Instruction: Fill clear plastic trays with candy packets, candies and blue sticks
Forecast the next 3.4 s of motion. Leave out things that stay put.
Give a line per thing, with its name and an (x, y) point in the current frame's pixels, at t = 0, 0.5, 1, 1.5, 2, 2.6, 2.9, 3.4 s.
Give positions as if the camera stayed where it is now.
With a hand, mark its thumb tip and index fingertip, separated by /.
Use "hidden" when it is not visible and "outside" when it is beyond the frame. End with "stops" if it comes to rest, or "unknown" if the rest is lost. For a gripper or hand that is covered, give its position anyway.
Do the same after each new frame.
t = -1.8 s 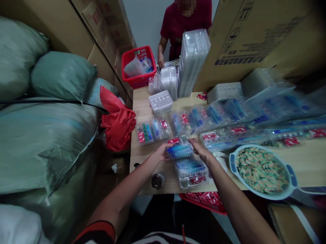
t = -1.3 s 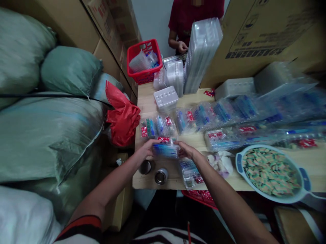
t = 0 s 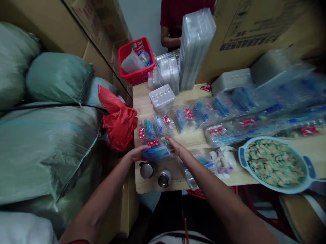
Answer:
stack of filled clear trays: (157, 150) (151, 147) (147, 147) stops
stack of filled clear trays: (200, 168) (200, 168) (202, 165) (185, 147) (177, 142) (174, 140) (171, 141) (171, 141)
stack of filled clear trays: (219, 135) (219, 135) (219, 135) (219, 135) (219, 135) (219, 135) (222, 129) (212, 135)
left hand: (150, 147)/(151, 150) (152, 148)/(147, 141) (198, 168)/(197, 153) (181, 148)/(181, 138) (172, 141)/(174, 136) (200, 146)/(202, 142) (232, 144)/(232, 131) (222, 146)/(226, 134)
right hand: (163, 135)/(161, 141) (213, 149)/(210, 145) (208, 176)/(208, 174) (189, 154)/(189, 152) (181, 149)/(181, 148) (254, 175)/(242, 166) outside/(298, 177) outside

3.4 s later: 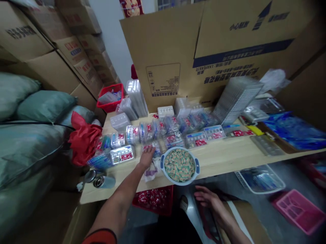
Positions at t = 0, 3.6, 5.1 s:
stack of filled clear trays: (151, 149) (142, 151) (142, 151)
stack of filled clear trays: (174, 140) (161, 141) (161, 143)
left hand: (151, 155)/(156, 147) (164, 145)/(161, 142) (178, 130)/(180, 127)

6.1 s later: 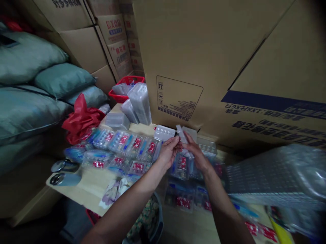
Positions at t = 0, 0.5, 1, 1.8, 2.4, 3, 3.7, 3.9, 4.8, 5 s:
bunch of empty clear trays: (183, 140) (146, 158) (107, 178) (103, 187) (145, 195) (154, 213) stops
single clear plastic tray: hidden hidden hidden hidden (80, 207) (103, 212) (99, 195) (108, 181) (114, 170) (111, 170)
left hand: (179, 139)/(179, 141) (135, 161)/(137, 158) (79, 188)/(90, 182) (72, 197)/(85, 192) (76, 200)/(80, 199) (92, 211)/(97, 208) (99, 194)/(106, 186) (103, 187)/(102, 179) (107, 177)/(114, 168) (102, 176)/(108, 165)
right hand: (182, 145)/(181, 131) (137, 168)/(141, 148) (80, 196)/(93, 170) (77, 201)/(92, 179) (127, 210)/(136, 188) (112, 210)/(115, 199) (103, 193)/(97, 199) (113, 179)/(106, 171) (116, 177)/(114, 168) (117, 175)/(114, 169)

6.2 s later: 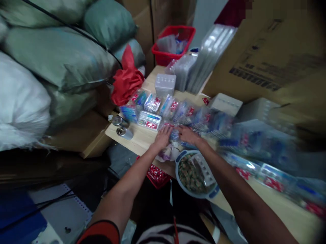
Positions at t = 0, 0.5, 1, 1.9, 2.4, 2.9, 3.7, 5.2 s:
bunch of empty clear trays: (203, 169) (199, 160) (207, 154) (205, 170) stops
single clear plastic tray: hidden hidden hidden (184, 156) (170, 156) (149, 137) (146, 119) (150, 117)
left hand: (167, 140)/(172, 128) (197, 168)/(199, 167) (216, 161)/(210, 159) (184, 153)/(182, 153) (163, 160)/(161, 159) (146, 142)/(143, 139) (142, 124)/(138, 117) (151, 126)/(151, 116)
right hand: (180, 134)/(174, 128) (197, 172)/(203, 157) (214, 166)/(211, 152) (204, 168)/(207, 159) (180, 153)/(175, 144) (152, 131)/(149, 127) (154, 123)/(154, 118) (165, 139)/(166, 126)

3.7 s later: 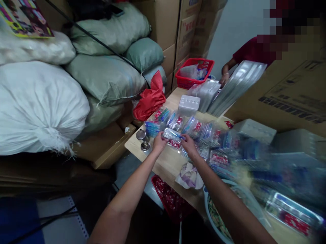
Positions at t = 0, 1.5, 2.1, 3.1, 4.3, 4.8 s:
stack of filled clear trays: (220, 161) (220, 161) (221, 158) (231, 159) stops
stack of filled clear trays: (294, 216) (294, 216) (294, 216) (292, 205) (264, 181) (262, 183)
bunch of empty clear trays: (247, 203) (247, 203) (247, 203) (258, 214) (257, 218) (257, 218)
left hand: (169, 140)/(164, 132) (176, 143)/(177, 133) (215, 163)/(216, 152) (261, 201)/(253, 196) (270, 198)/(274, 186) (270, 203)/(272, 189)
right hand: (182, 141)/(180, 135) (194, 160)/(195, 145) (234, 159)/(229, 160) (325, 231)/(298, 215) outside/(325, 208) outside

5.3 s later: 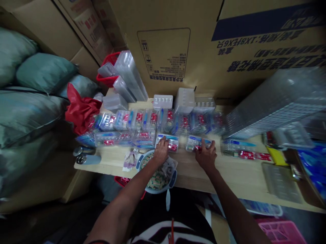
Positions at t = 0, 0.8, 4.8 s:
stack of filled clear trays: (199, 145) (196, 150) (189, 150)
left hand: (167, 148)/(169, 141) (170, 151)/(174, 143) (120, 164)/(115, 160)

